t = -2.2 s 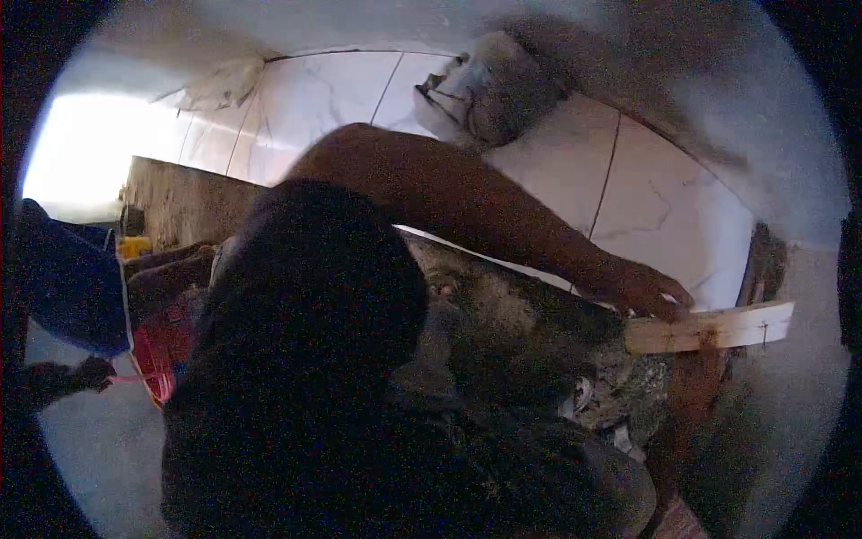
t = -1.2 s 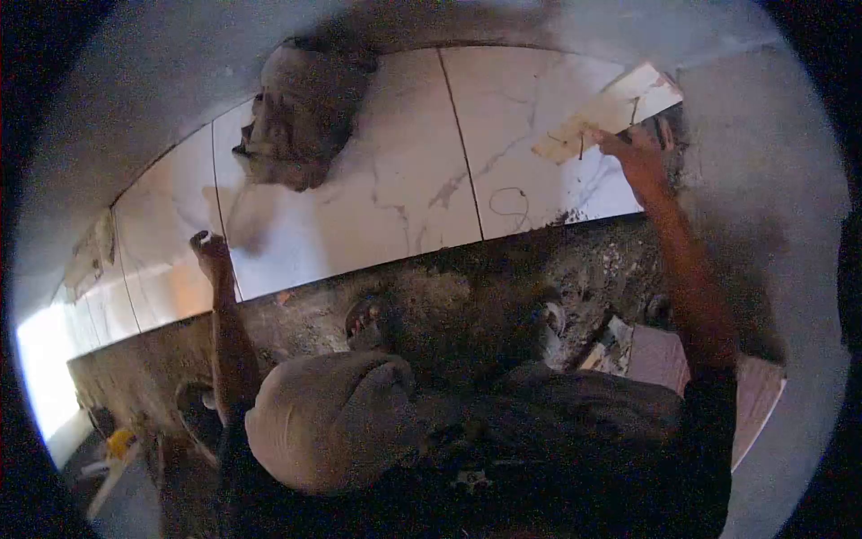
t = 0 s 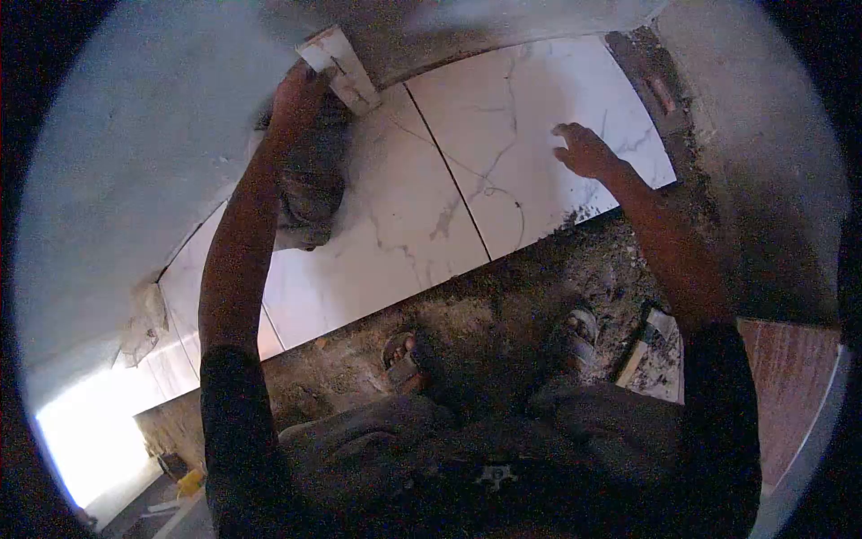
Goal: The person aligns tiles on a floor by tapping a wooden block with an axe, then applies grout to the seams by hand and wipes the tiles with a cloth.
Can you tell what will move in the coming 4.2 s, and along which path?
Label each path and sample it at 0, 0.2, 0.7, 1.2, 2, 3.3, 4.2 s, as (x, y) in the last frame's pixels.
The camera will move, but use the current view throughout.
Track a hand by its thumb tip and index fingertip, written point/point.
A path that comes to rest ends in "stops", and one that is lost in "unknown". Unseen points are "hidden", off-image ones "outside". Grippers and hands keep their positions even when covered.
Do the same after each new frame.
pale wooden board with nails: (342, 70) (350, 57) (352, 50) (326, 52) (366, 50) (366, 47) (350, 45)
thin guide string: (501, 193) (501, 193) (501, 193) (516, 160) (535, 224) (517, 234) (479, 174)
left hand: (327, 66)/(321, 54) (340, 56)/(328, 43) (338, 40)/(327, 31) (308, 49)/(302, 39) (356, 48)/(348, 36) (352, 58)/(348, 42) (351, 46)/(347, 46)
right hand: (554, 147)/(554, 128) (563, 168)/(561, 143) (524, 178)/(526, 156) (531, 173)/(537, 164) (543, 234)/(546, 228) (527, 238)/(526, 233) (345, 4)/outside

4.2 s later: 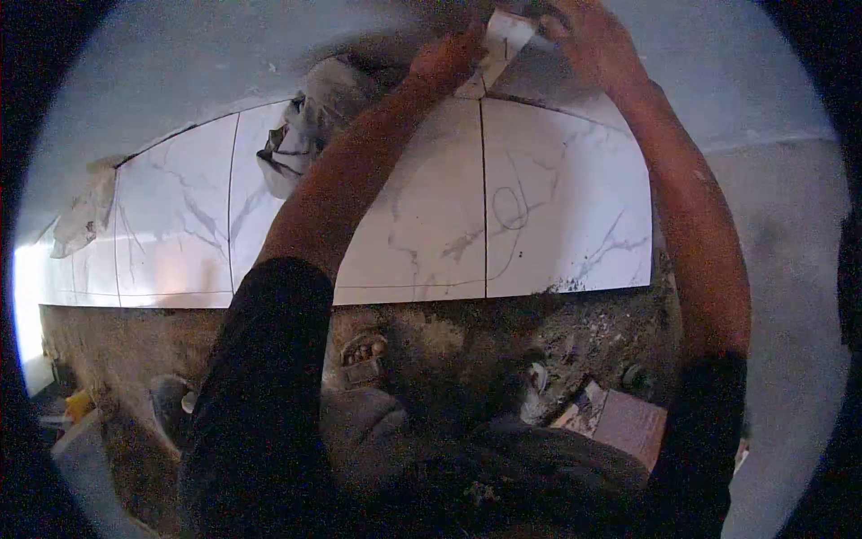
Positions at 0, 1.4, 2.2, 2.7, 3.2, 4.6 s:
pale wooden board with nails: (498, 49) (508, 57) (505, 63) (514, 68) (507, 65) (493, 63)
left hand: (485, 45)/(475, 39) (450, 93)/(449, 79) (512, 15)/outside (501, 23)/outside (496, 14)/outside (480, 9)/outside
right hand: (550, 24)/outside (531, 25)/(530, 2) (527, 25)/(525, 8) (531, 36)/(528, 2) (537, 29)/(517, 5) (508, 454)/(503, 443)

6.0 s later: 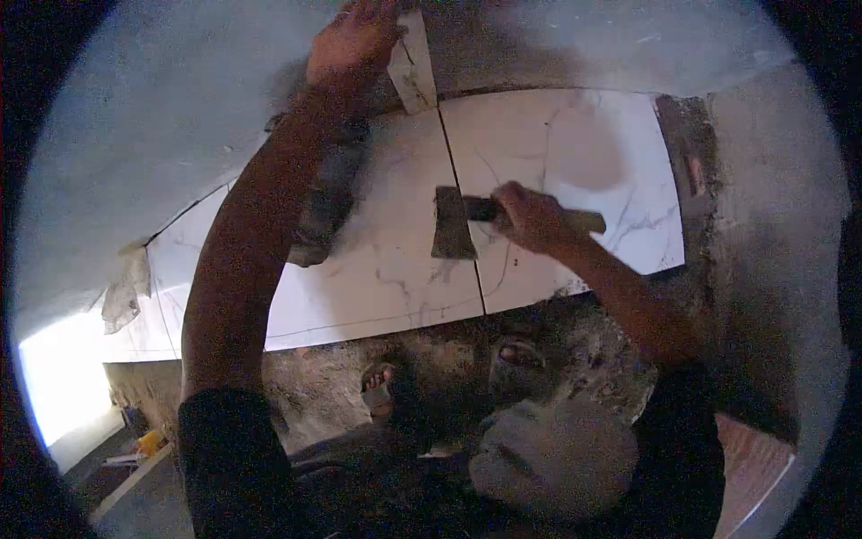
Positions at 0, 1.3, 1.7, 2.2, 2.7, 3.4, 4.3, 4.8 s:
pale wooden board with nails: (414, 65) (410, 61) (409, 61) (407, 61) (407, 61) (409, 60) (405, 49) (409, 60)
wooden-handled axe: (482, 210) (456, 108) (459, 124) (456, 105) (462, 137) (464, 105) (452, 60) (461, 134)
right hand: (495, 224)/(498, 194) (482, 102)/(471, 78) (481, 114)/(473, 96) (482, 98)/(474, 77) (486, 101)/(467, 85) (490, 71)/(482, 63) (496, 80)/(480, 71) (487, 81)/(467, 71)

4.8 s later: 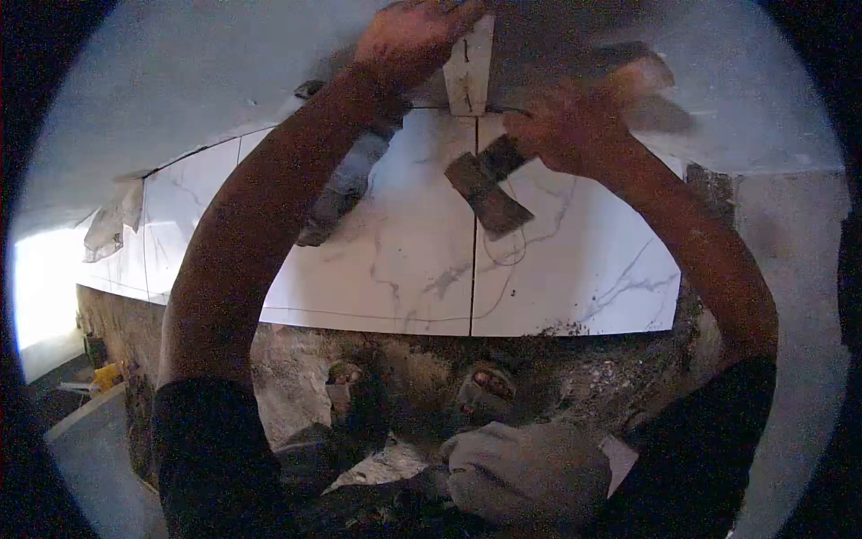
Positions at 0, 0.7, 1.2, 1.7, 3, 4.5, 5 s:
pale wooden board with nails: (470, 65) (474, 43) (471, 68) (462, 64) stops
wooden-handled axe: (501, 158) (509, 76) (540, 170) (541, 300) (493, 133) (550, 297) (562, 307)
left hand: (459, 30)/(480, 0) (460, 30)/(478, 4) (459, 26)/outside (446, 120)/(430, 108) (446, 122)/(441, 104) (436, 114)/(431, 100) (439, 150)/(438, 139)
right hand: (544, 112)/(527, 95) (545, 77)/(540, 67) (553, 187)/(558, 171) (524, 322)/(524, 309) (480, 145)/(479, 146) (537, 324)/(538, 313) (559, 325)/(537, 331)

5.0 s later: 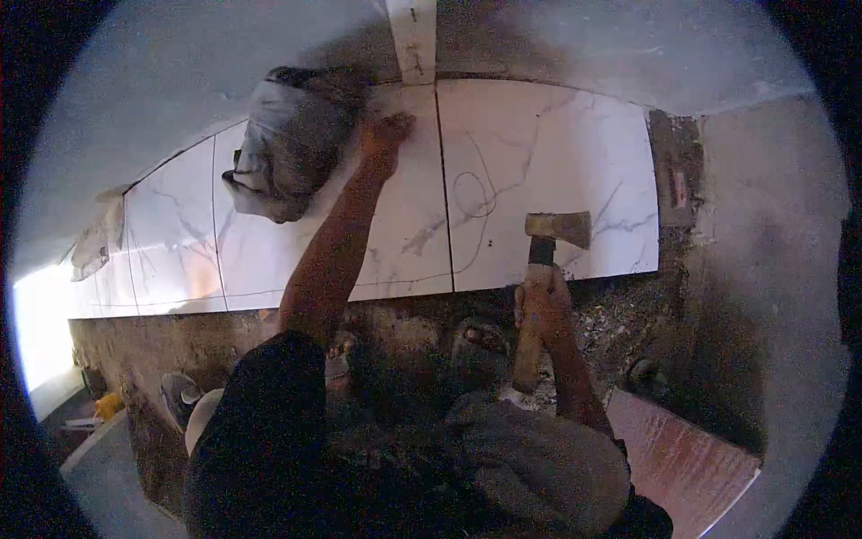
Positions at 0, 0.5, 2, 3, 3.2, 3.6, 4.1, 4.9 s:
wooden-handled axe: (541, 251) (518, 256) (510, 257) (523, 272) (525, 314) (525, 331) (521, 315) (499, 271)
left hand: (403, 123)/(402, 113) (414, 113)/(414, 107) (416, 92)/(420, 86) (411, 97)/(411, 90) (419, 98)/(417, 91) (437, 93)/(432, 85) (422, 93)/(424, 92) (411, 108)/(414, 89)
right hand: (541, 269)/(520, 278) (519, 282)/(514, 267) (504, 289)/(508, 267) (521, 298)/(541, 270) (525, 336)/(546, 313) (519, 350)/(540, 333) (513, 334)/(532, 309) (499, 301)/(505, 271)

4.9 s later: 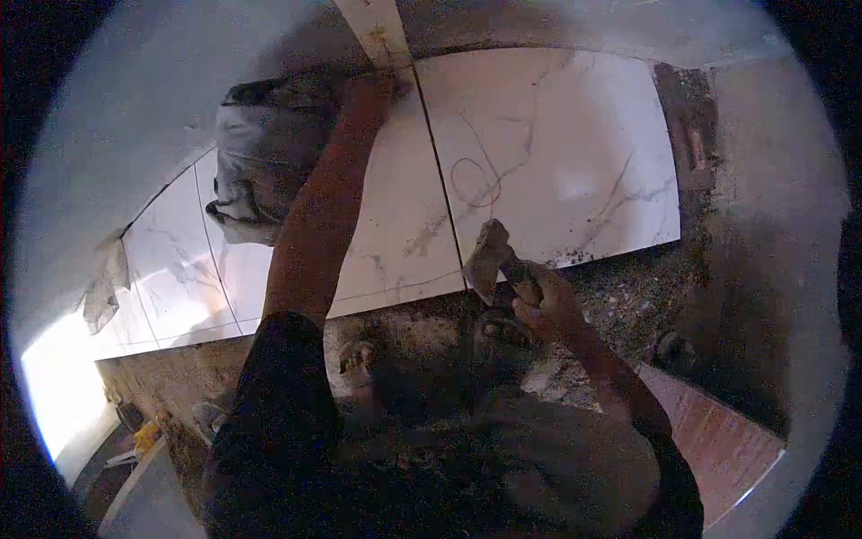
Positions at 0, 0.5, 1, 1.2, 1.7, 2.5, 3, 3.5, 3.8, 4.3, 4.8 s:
wooden-handled axe: (510, 267) (506, 279) (504, 209) (476, 163) (431, 126) (433, 133) (438, 131) (431, 88) (431, 91) (446, 168) (434, 105)
left hand: (394, 93)/(393, 73) (387, 80)/(385, 61) (392, 88)/(386, 75) (390, 89)/(387, 76) (394, 72)/(395, 66) (397, 67)/(404, 73) (399, 71)/(402, 74) (398, 64)/(402, 72) (392, 66)/(400, 72) (394, 67)/(400, 72) (400, 61)/(401, 67)
right hand: (514, 301)/(517, 265) (516, 304)/(519, 268) (519, 232)/(521, 196) (506, 178)/(502, 143) (467, 118)/(455, 90) (460, 130)/(445, 110) (471, 121)/(451, 96) (450, 105)/(447, 96) (466, 130)/(458, 109) (473, 137)/(462, 118) (465, 110)/(451, 81)

